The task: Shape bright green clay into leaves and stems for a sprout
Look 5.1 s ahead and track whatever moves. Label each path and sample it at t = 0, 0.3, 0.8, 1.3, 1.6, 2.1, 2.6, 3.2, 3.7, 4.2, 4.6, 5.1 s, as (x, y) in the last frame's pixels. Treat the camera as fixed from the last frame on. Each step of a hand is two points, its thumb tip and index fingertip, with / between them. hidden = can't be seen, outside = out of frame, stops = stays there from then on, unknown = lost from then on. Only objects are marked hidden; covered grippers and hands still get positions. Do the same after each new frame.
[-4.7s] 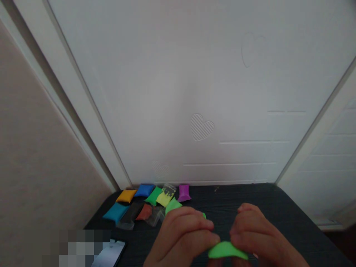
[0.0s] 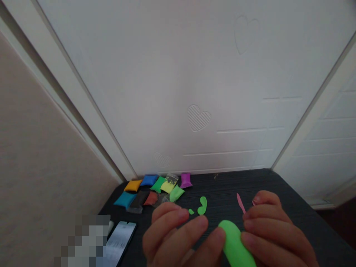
flat bright green clay leaf: (236, 245) (234, 234) (223, 203) (218, 206) (218, 207) (217, 207) (215, 207) (214, 196) (216, 199) (217, 198) (215, 201) (215, 202)
left hand: (221, 233)/(217, 236) (215, 216)/(219, 219) (215, 214)/(219, 213) (212, 210)/(212, 221) (213, 211)/(216, 220) (212, 209)/(214, 217) (210, 208)/(211, 219) (209, 205)/(213, 204) (210, 208)/(214, 205) (210, 207)/(214, 203) stops
right hand: (248, 247)/(243, 245) (241, 222)/(236, 219) (227, 212)/(222, 211) (224, 211)/(224, 218) (224, 210)/(224, 222) (222, 209)/(223, 221) (222, 210)/(222, 219) (220, 205)/(216, 203) (222, 209)/(219, 207) (222, 204)/(219, 199) (218, 205)/(215, 201) (221, 206)/(217, 201)

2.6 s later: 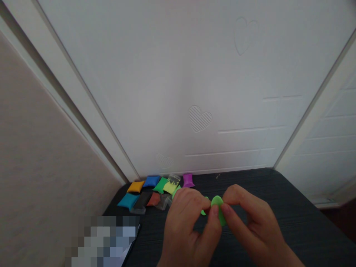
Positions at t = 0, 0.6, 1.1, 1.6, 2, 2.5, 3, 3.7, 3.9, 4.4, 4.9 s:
flat bright green clay leaf: (218, 207) (217, 196) (219, 199) (220, 197) (218, 200) (219, 202) (225, 218) (226, 217) (224, 211) (237, 229) (233, 235)
left hand: (213, 208)/(214, 218) (212, 205)/(216, 203) (214, 208)/(217, 205) (213, 206)/(217, 202) (212, 206)/(218, 202) (211, 206)/(216, 202) (212, 216)/(221, 215) (219, 218)/(224, 214) (214, 213)/(220, 206) (224, 224)/(227, 219) (213, 232)/(222, 236)
right hand: (225, 210)/(226, 219) (223, 205)/(219, 202) (225, 208)/(222, 207) (225, 204)/(222, 199) (221, 205)/(218, 201) (225, 206)/(220, 200) (231, 216)/(228, 211) (235, 221)/(233, 212) (232, 218)/(230, 210) (240, 228)/(244, 222) (240, 237)/(237, 231)

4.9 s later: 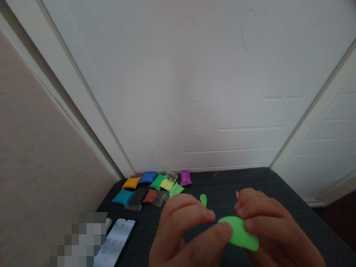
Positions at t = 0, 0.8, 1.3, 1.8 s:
flat bright green clay leaf: (240, 233) (244, 234) (247, 232) (232, 217)
left hand: (218, 229)/(228, 233) (228, 227)/(232, 231) (230, 225)/(235, 229) (221, 217)/(228, 213)
right hand: (247, 234)/(246, 228) (250, 234)/(246, 226) (248, 232)/(246, 227) (242, 218)/(237, 204)

